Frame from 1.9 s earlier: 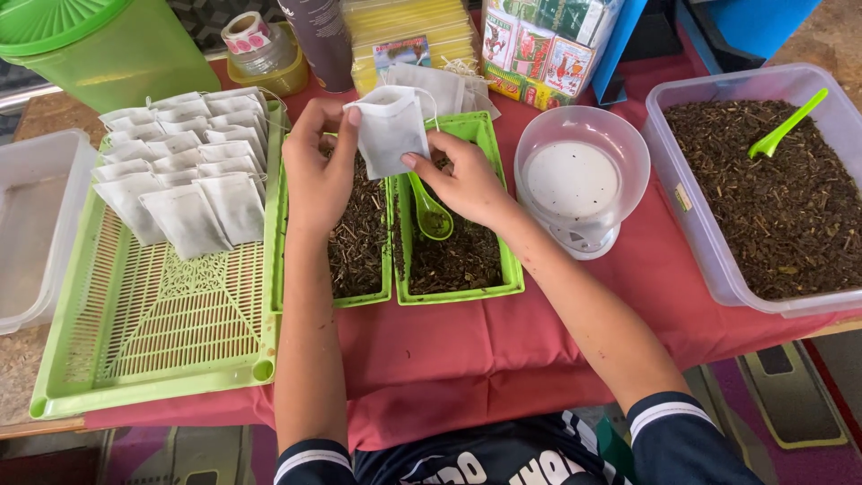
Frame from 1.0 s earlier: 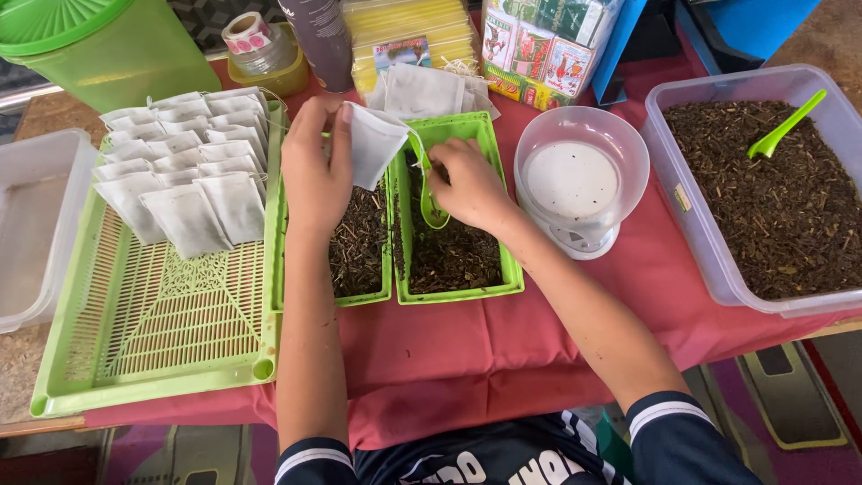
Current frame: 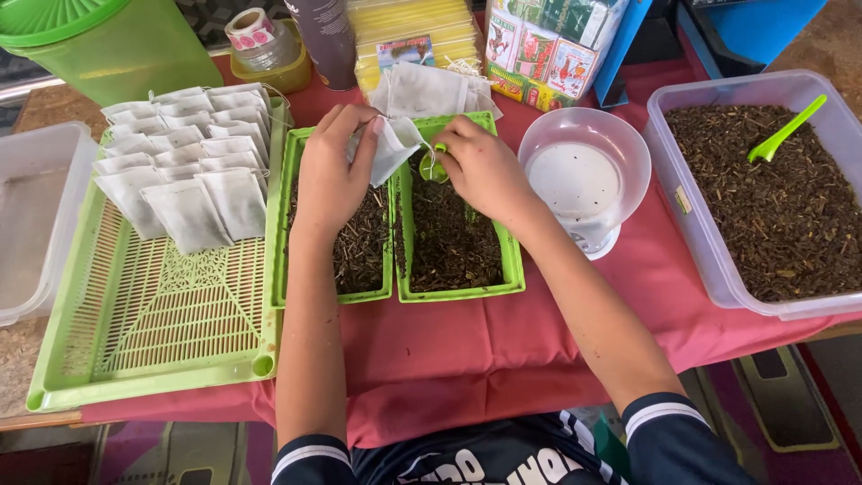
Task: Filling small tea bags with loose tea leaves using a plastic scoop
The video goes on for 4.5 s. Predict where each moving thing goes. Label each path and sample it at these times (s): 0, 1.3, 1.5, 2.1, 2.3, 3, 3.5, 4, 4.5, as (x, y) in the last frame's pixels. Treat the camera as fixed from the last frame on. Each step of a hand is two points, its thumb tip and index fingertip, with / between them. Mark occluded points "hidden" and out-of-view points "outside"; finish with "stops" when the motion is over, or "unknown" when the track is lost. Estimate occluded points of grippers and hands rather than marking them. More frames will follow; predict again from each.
white drawstring tea bag: (392, 148) (389, 147) (391, 149) (398, 153) (392, 158) (375, 142) (373, 139) (403, 125) (404, 118)
green plastic scoop: (432, 162) (437, 157) (448, 134) (439, 113) (423, 127) (469, 124) (428, 214) stops
left hand: (376, 121)/(380, 127) (373, 123)/(376, 129) (378, 126)/(382, 131) (384, 128)/(381, 138) (369, 118)/(369, 133) (332, 107)/(341, 117) (324, 101)/(338, 114) (358, 105)/(358, 119) (399, 136)/(402, 107)
right hand: (441, 155)/(436, 148) (444, 128)/(443, 119) (459, 107)/(482, 115) (455, 104)/(469, 97) (424, 130)/(435, 124) (484, 100)/(493, 85) (418, 144)/(419, 112) (440, 118)/(441, 125) (436, 124)/(434, 92)

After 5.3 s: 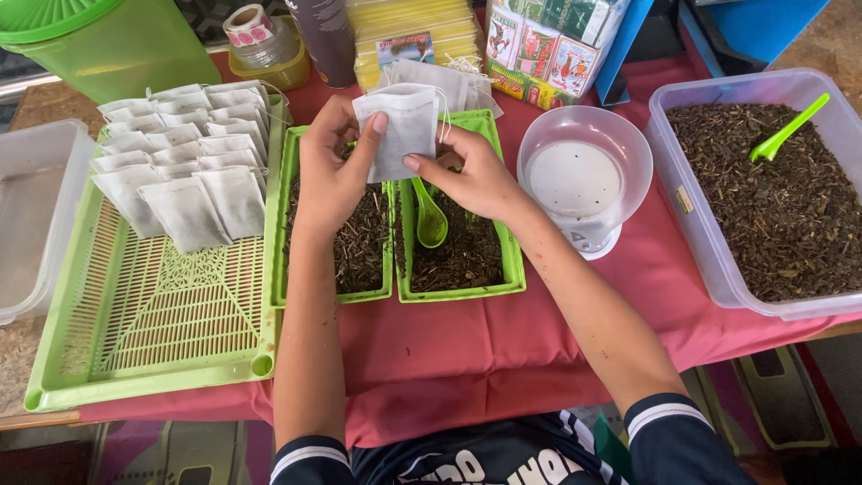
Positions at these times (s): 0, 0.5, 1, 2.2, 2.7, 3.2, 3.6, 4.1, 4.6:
white drawstring tea bag: (400, 131) (404, 122) (395, 104) (406, 111) (408, 101) (417, 97) (433, 112) (433, 95) (416, 127)
left hand: (380, 119)/(378, 125) (396, 125)/(363, 105) (400, 124)/(399, 105) (410, 151)/(414, 160) (396, 139)/(392, 128) (407, 149)/(397, 130) (393, 134)/(385, 99) (395, 130)/(392, 103) (398, 131)/(400, 120)
right hand: (409, 165)/(403, 147) (410, 157)/(436, 141) (402, 161)/(399, 124) (418, 141)/(414, 136) (421, 147)/(420, 136) (439, 122)/(446, 98) (456, 109)/(461, 98) (459, 112)/(466, 95) (406, 165)/(409, 142)

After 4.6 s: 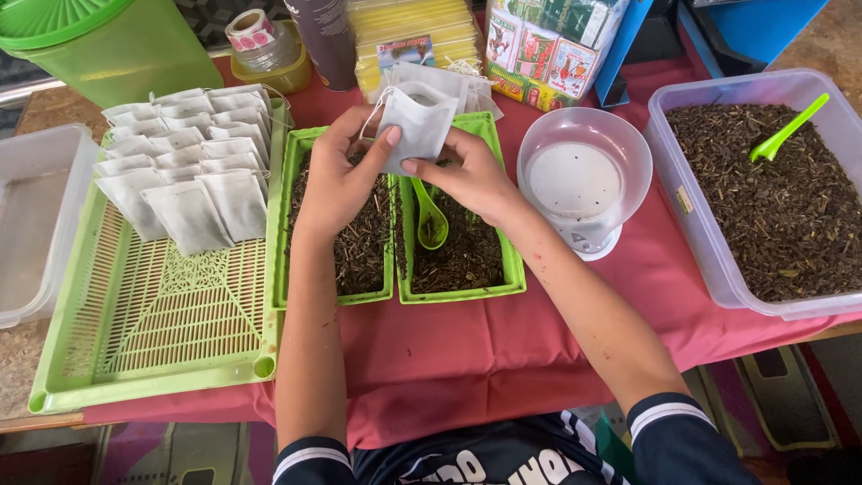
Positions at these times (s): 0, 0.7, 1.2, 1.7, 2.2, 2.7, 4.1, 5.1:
white drawstring tea bag: (416, 128) (406, 118) (404, 130) (406, 135) (412, 115) (407, 124) (405, 113) (423, 126)
left hand: (399, 132)/(401, 120) (397, 136)/(390, 143) (383, 121)/(376, 126) (388, 123)/(379, 142) (405, 145)/(397, 132) (398, 137)/(399, 126) (400, 138)/(399, 122) (390, 123)/(384, 101)
right hand: (406, 165)/(409, 143) (422, 138)/(416, 130) (422, 141)/(417, 135) (421, 142)/(418, 134) (429, 126)/(436, 114) (448, 112)/(445, 112) (419, 144)/(415, 133) (440, 148)/(438, 125)

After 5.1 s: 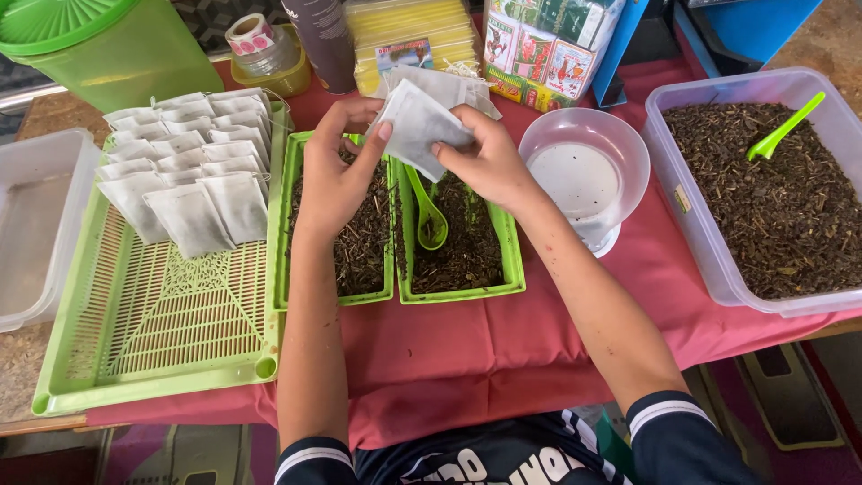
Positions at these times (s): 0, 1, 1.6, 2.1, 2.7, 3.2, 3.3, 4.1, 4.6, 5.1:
white drawstring tea bag: (422, 128) (424, 151) (430, 142) (434, 134) (438, 108) (423, 104) (415, 100) (420, 108) (528, 152) (539, 179)
left hand: (389, 125)/(383, 103) (396, 140)/(397, 115) (391, 137)/(398, 118) (395, 140)/(396, 125) (389, 132)/(382, 116) (399, 137)/(396, 130) (387, 126)/(388, 119) (396, 138)/(400, 147) (507, 181)/(511, 183) (522, 200)/(524, 209)
right hand: (439, 149)/(437, 126) (436, 153)/(433, 123) (442, 145)/(443, 116) (445, 136)/(452, 119) (454, 120)/(466, 103) (419, 137)/(419, 120) (424, 137)/(419, 126) (444, 151)/(442, 135) (585, 295)/(604, 252) (587, 300)/(600, 248)

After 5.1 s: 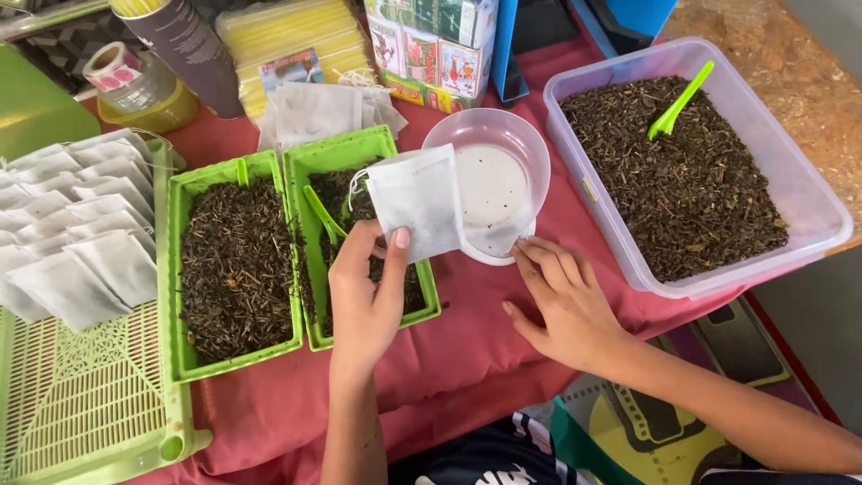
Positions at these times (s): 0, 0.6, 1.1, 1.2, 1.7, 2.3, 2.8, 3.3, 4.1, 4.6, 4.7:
white drawstring tea bag: (416, 203) (437, 217) (434, 227) (433, 226) (445, 221) (459, 155) (465, 143) stops
left hand: (400, 230)/(409, 237) (418, 244)/(426, 249) (416, 254)/(419, 250) (416, 257)/(418, 251) (429, 256)/(425, 245) (446, 204)/(439, 185) (445, 140)/(436, 137) (435, 148)/(427, 126) (415, 155)/(426, 140) (418, 158)/(425, 147) (417, 160)/(424, 147)
right hand: (508, 306)/(513, 252) (506, 323)/(513, 320) (436, 207)/(445, 192) (433, 186)/(445, 196) (456, 182)/(464, 194) (459, 103)/(482, 135) (458, 97)/(494, 120) (488, 93)/(491, 97) (514, 77)/(507, 85) stops

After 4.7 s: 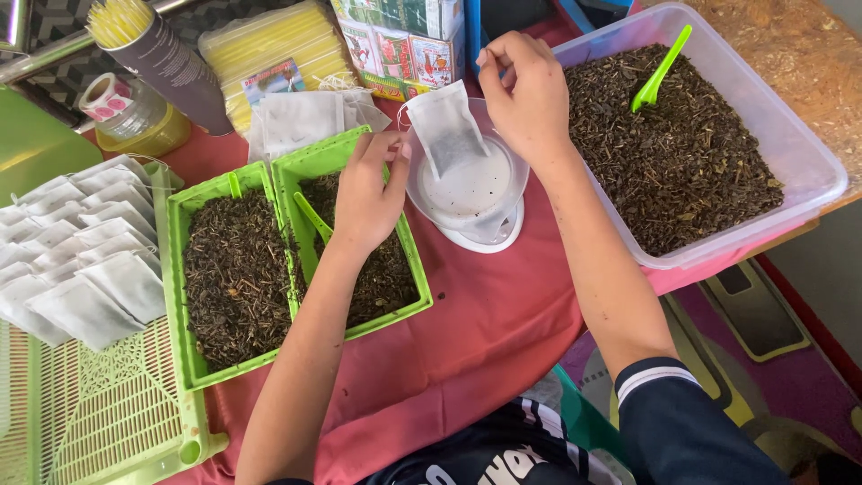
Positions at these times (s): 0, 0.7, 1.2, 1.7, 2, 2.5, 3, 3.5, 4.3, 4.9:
white drawstring tea bag: (447, 129) (447, 129) (447, 129) (447, 129) (447, 129) (449, 130) (447, 131) (450, 134) (354, 124) (251, 162)
left hand: (404, 151)/(409, 138) (399, 152)/(398, 144) (398, 157)/(399, 156) (400, 157)/(401, 157) (400, 158)/(403, 155) (399, 156)/(401, 148) (406, 114)/(397, 112) (412, 108)/(411, 104) (304, 75)/(302, 76) (200, 175)/(180, 157)
right hand: (491, 59)/(485, 69) (491, 61)/(487, 71) (491, 63)/(486, 72) (483, 66)/(485, 76) (477, 73)/(481, 80) (463, 92)/(466, 75) (462, 97)/(465, 93) (462, 100)/(469, 100) (397, 94)/(407, 99) (281, 203)/(283, 206)

